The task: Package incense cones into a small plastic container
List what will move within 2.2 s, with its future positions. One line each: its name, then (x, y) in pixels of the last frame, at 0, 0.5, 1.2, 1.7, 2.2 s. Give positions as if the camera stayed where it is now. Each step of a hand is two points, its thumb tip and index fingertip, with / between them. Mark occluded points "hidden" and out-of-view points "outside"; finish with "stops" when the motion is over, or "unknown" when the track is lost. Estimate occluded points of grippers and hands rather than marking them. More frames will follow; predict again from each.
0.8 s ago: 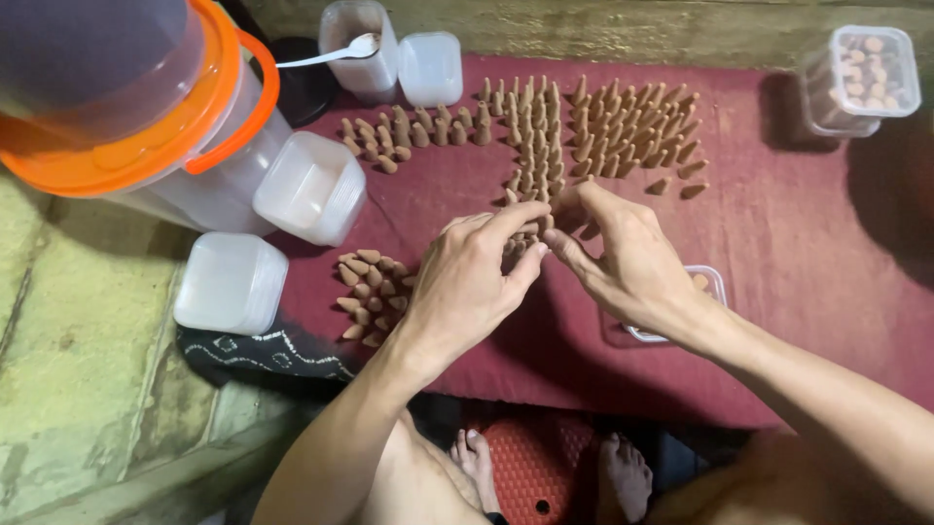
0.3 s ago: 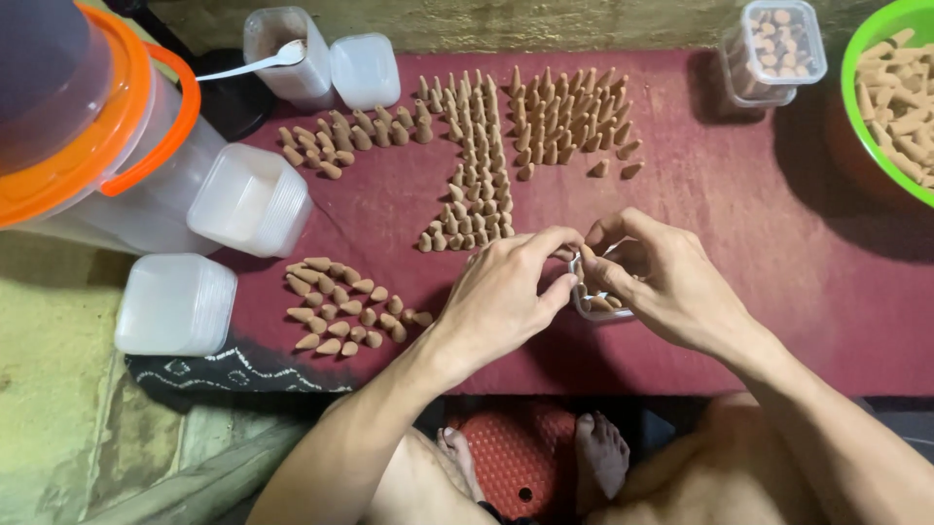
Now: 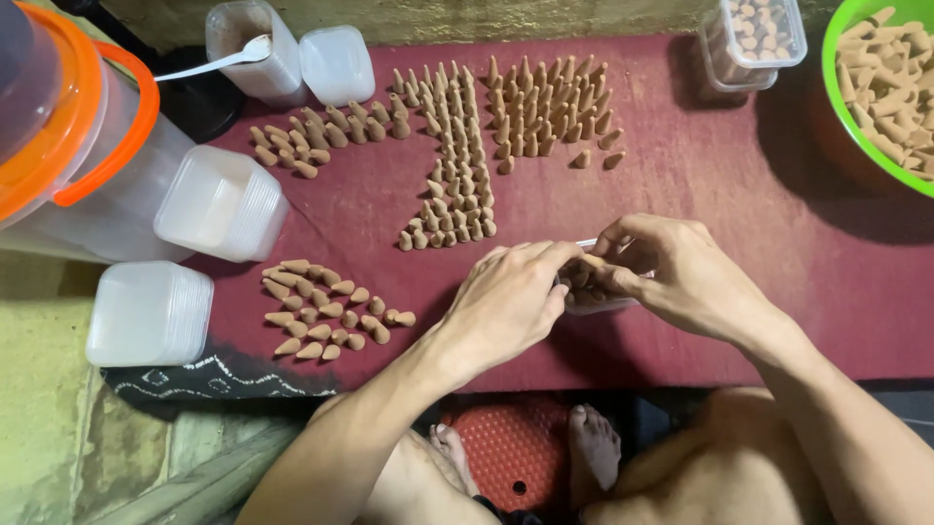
left hand: (559, 289)/(584, 250) (563, 314)/(579, 293) (565, 335)/(586, 271) (585, 333)/(595, 282) (579, 331)/(577, 291)
right hand: (605, 276)/(596, 258) (606, 295)/(596, 282) (601, 296)/(602, 273) (603, 301)/(598, 290) (601, 306)/(597, 294)

